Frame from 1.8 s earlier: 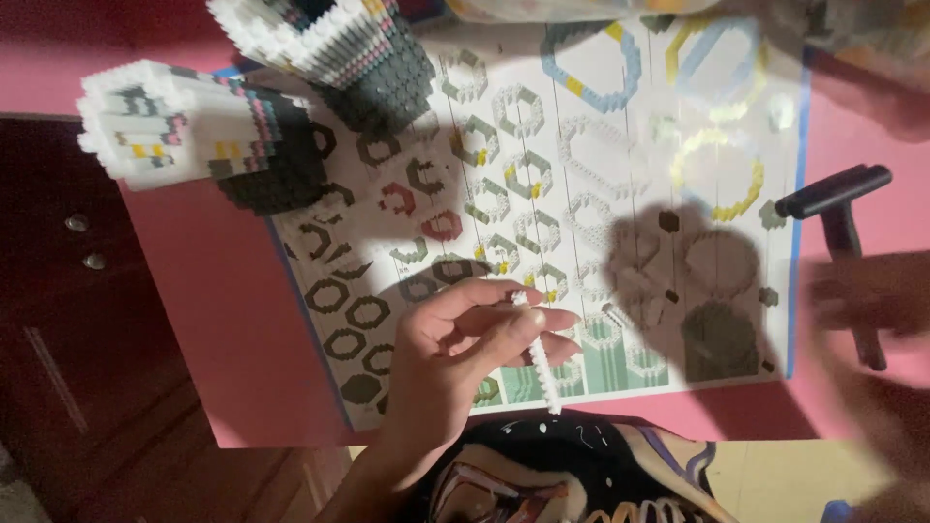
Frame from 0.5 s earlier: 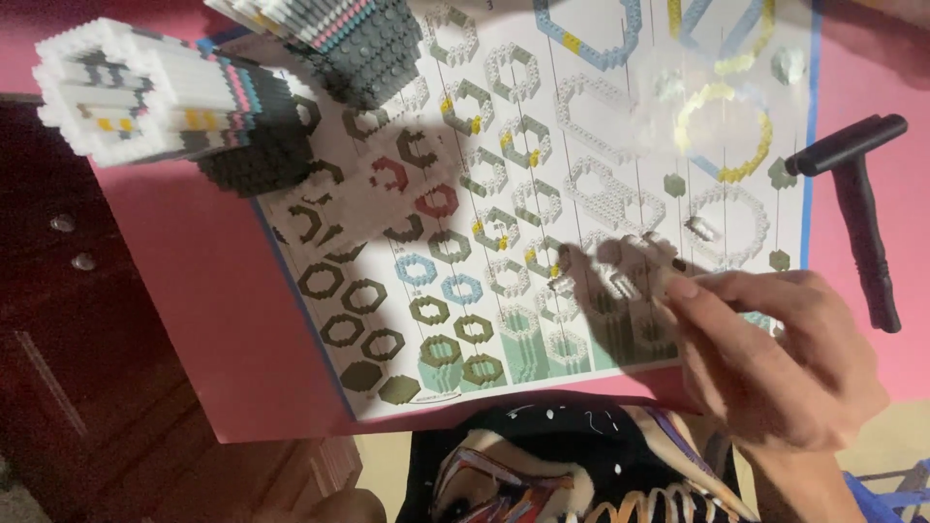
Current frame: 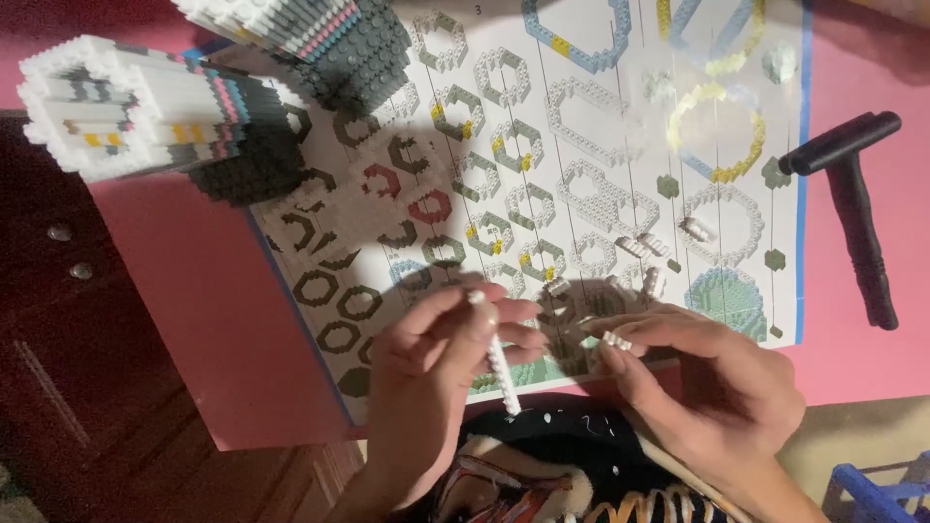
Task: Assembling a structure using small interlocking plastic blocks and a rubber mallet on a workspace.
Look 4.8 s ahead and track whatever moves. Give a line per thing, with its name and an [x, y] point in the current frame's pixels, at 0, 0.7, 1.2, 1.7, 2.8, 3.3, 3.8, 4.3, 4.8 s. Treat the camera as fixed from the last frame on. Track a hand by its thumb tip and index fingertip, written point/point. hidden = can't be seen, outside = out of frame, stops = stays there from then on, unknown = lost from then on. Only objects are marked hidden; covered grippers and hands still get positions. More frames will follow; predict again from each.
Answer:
long white block strip: [496, 356] [521, 326] [501, 255] [504, 240] [515, 264] [508, 275] [500, 282] [501, 309] [541, 301]
small white block: [616, 341] [605, 306] [651, 280] hidden [565, 326] [578, 310] [623, 322] [608, 308] [601, 302]
left hand: [488, 309]/[513, 299] [482, 292]/[491, 294] [453, 240]/[473, 239] [439, 222]/[455, 225] [471, 227]/[483, 201] [482, 237]/[479, 207] [486, 247]/[502, 244] [502, 291]/[512, 264] [546, 318]/[567, 289]
right hand: [606, 352]/[625, 339] [597, 324]/[618, 309] [627, 302]/[647, 289] [537, 348]/[530, 323] [571, 341]/[577, 334] [581, 329]/[573, 280] [607, 342]/[620, 320] [604, 331]/[610, 303] [601, 315]/[599, 297]

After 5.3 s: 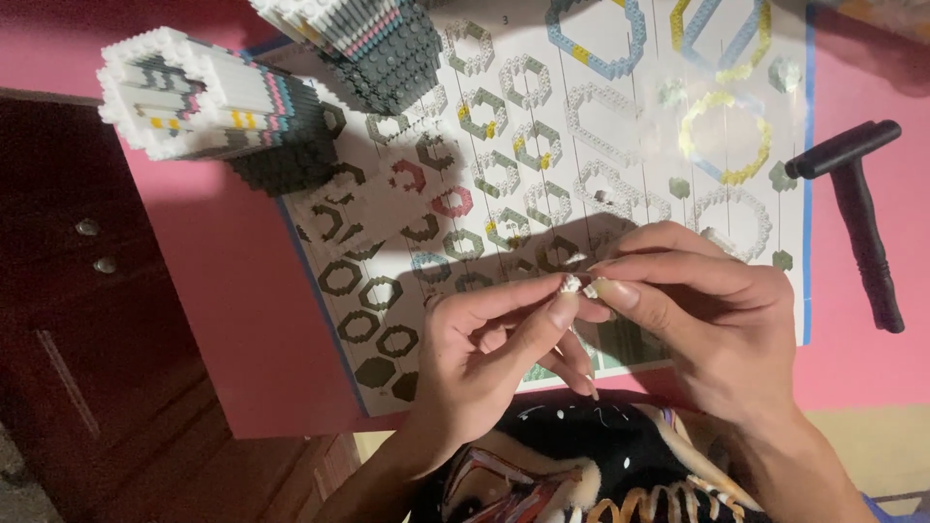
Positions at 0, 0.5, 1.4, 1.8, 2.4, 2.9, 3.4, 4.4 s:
long white block strip: [567, 291] [566, 295] [567, 301] [567, 301] [566, 305] [539, 333] [571, 324] [629, 302]
small white block: [591, 291] [578, 294] [585, 302] [586, 302] [583, 302] [579, 300] [627, 294] hidden
left hand: [566, 314]/[586, 282] [568, 310]/[600, 292] [567, 328]/[594, 293] [568, 326]/[597, 298] [569, 330]/[593, 292] [570, 328]/[594, 305] [462, 453]/[455, 447] [493, 505]/outside
right hand: [607, 292]/[601, 271] [599, 298]/[589, 277] [601, 300]/[588, 281] [604, 299]/[591, 285] [599, 297]/[589, 281] [597, 295]/[589, 283] [648, 300]/[642, 289] [697, 266]/[696, 256]

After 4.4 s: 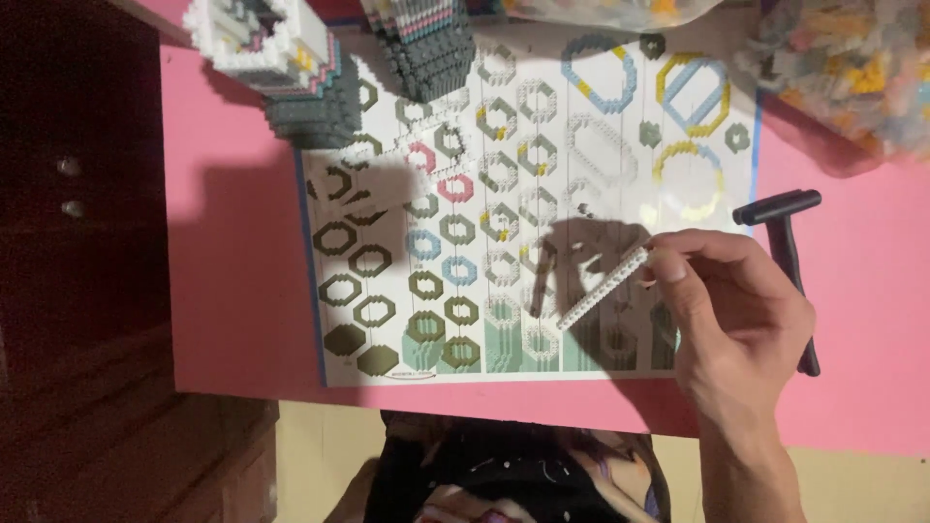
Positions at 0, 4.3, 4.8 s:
long white block strip: [603, 288] [698, 293] [677, 292]
right hand: [663, 260]/[664, 253] [774, 286]/[753, 284] [757, 283]/[736, 292]

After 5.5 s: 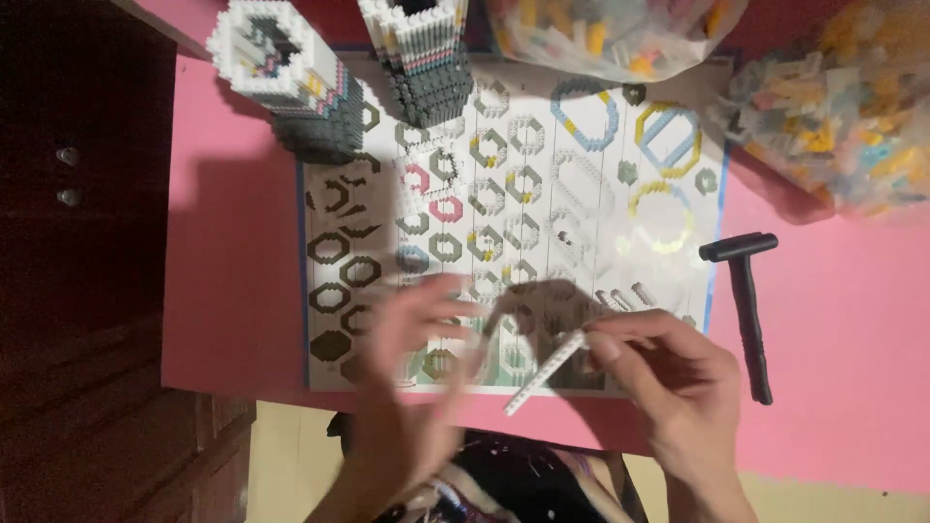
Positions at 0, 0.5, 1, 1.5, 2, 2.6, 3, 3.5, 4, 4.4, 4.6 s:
long white block strip: [545, 373] [524, 345] [497, 315] [457, 261] [468, 268] [476, 284] [494, 322] [508, 305] [491, 284] [492, 277] [495, 272]
small white block: hidden [549, 295] [490, 250] [433, 206] [450, 223] [472, 244] [503, 305] hidden hidden hidden hidden
small white block: hidden hidden hidden [544, 276] [533, 322] [554, 335] [570, 370] [594, 406] hidden hidden hidden
left hand: [562, 425]/[546, 342] [543, 333]/[560, 352] [504, 312]/[521, 314] [458, 262]/[464, 222] [475, 275]/[488, 276] [489, 312]/[489, 287] [509, 338]/[518, 332] [508, 303]/[519, 313] [513, 268]/[520, 280] [512, 261]/[521, 289] [504, 261]/[517, 285]
right hand: [598, 343]/[596, 331] [579, 319]/[574, 276] [573, 239]/[578, 229] [550, 287]/[554, 276] [523, 339]/[530, 326] [542, 355]/[551, 334] [564, 387]/[561, 361] [585, 414]/[587, 393] [533, 360]/[542, 347] [533, 356]/[537, 344] [529, 356]/[533, 344]

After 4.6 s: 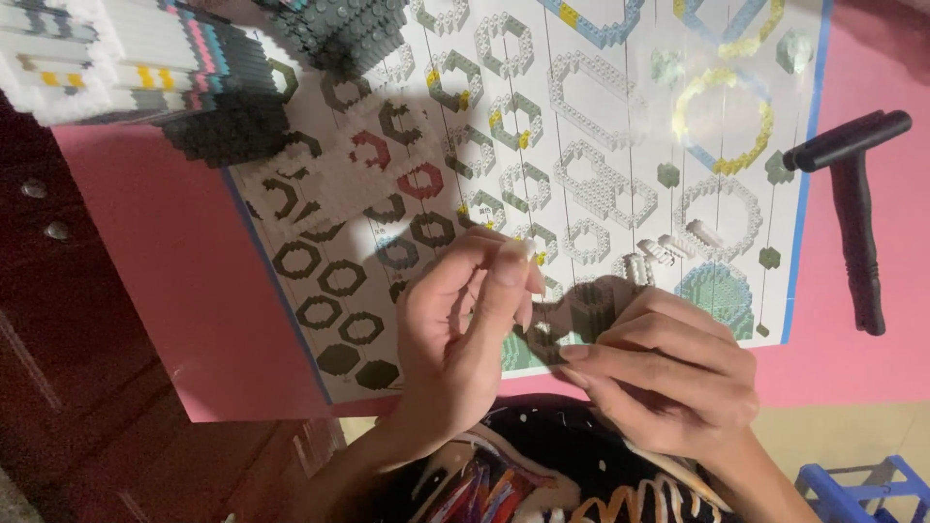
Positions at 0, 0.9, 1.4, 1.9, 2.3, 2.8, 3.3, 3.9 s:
long white block strip: [501, 283] [576, 242] [518, 280] [534, 344] [538, 377] [525, 398] [510, 404] [502, 390]
small white block: hidden [591, 349] [613, 365] [609, 272] [593, 302] [586, 323] [576, 331] [578, 322]
left hand: [510, 271]/[535, 290] [533, 216]/[566, 216] [511, 243]/[534, 242] [545, 305]/[566, 266] [560, 320]/[594, 291] [559, 330]/[601, 339] [552, 337]/[586, 351] [549, 317]/[584, 341]
right hand: [567, 368]/[570, 354] [581, 359]/[591, 345] [607, 375]/[620, 352] [611, 280]/[619, 250] [603, 301]/[606, 271] [595, 320]/[589, 295] [590, 330]/[583, 311] [591, 317]/[582, 295]

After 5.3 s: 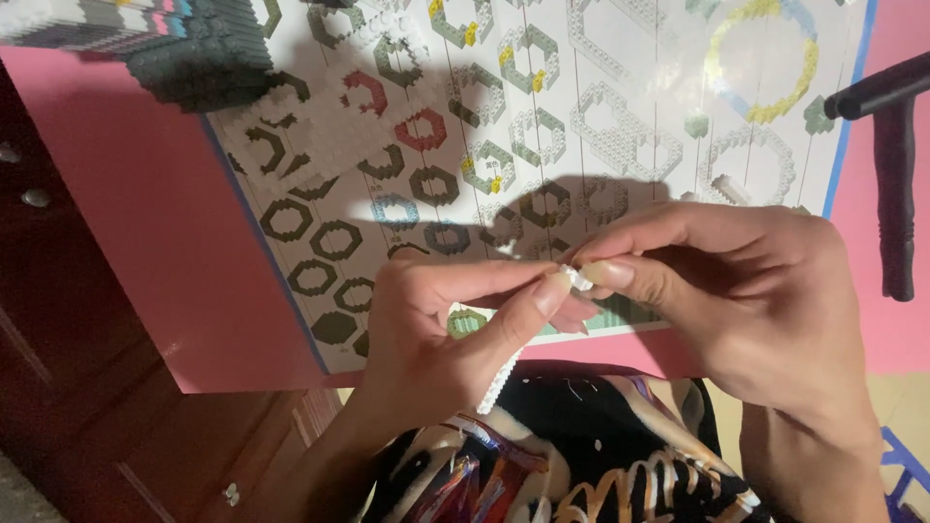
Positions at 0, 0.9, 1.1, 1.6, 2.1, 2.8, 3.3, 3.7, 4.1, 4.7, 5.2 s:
long white block strip: [514, 356] [538, 291] [539, 293] [499, 314] [484, 281] [586, 246] [585, 246] [599, 252] [667, 256] [594, 130] [626, 135]
left hand: [560, 284]/[592, 276] [586, 313]/[577, 271] [594, 317]/[592, 275] [495, 251]/[526, 251] [429, 199]/[460, 225] [497, 173]/[539, 198] [491, 173]/[530, 220] [468, 222]/[541, 248] [664, 260]/[694, 255] [598, 108]/[599, 150] [653, 142]/[620, 192]
right hand: [594, 280]/[586, 254] [593, 283]/[580, 258] [625, 278]/[603, 266] [533, 377]/[522, 345] [535, 351]/[540, 330] [649, 281]/[649, 264] [644, 284]/[649, 265] [650, 293]/[670, 271] [766, 347]/[827, 284] outside outside

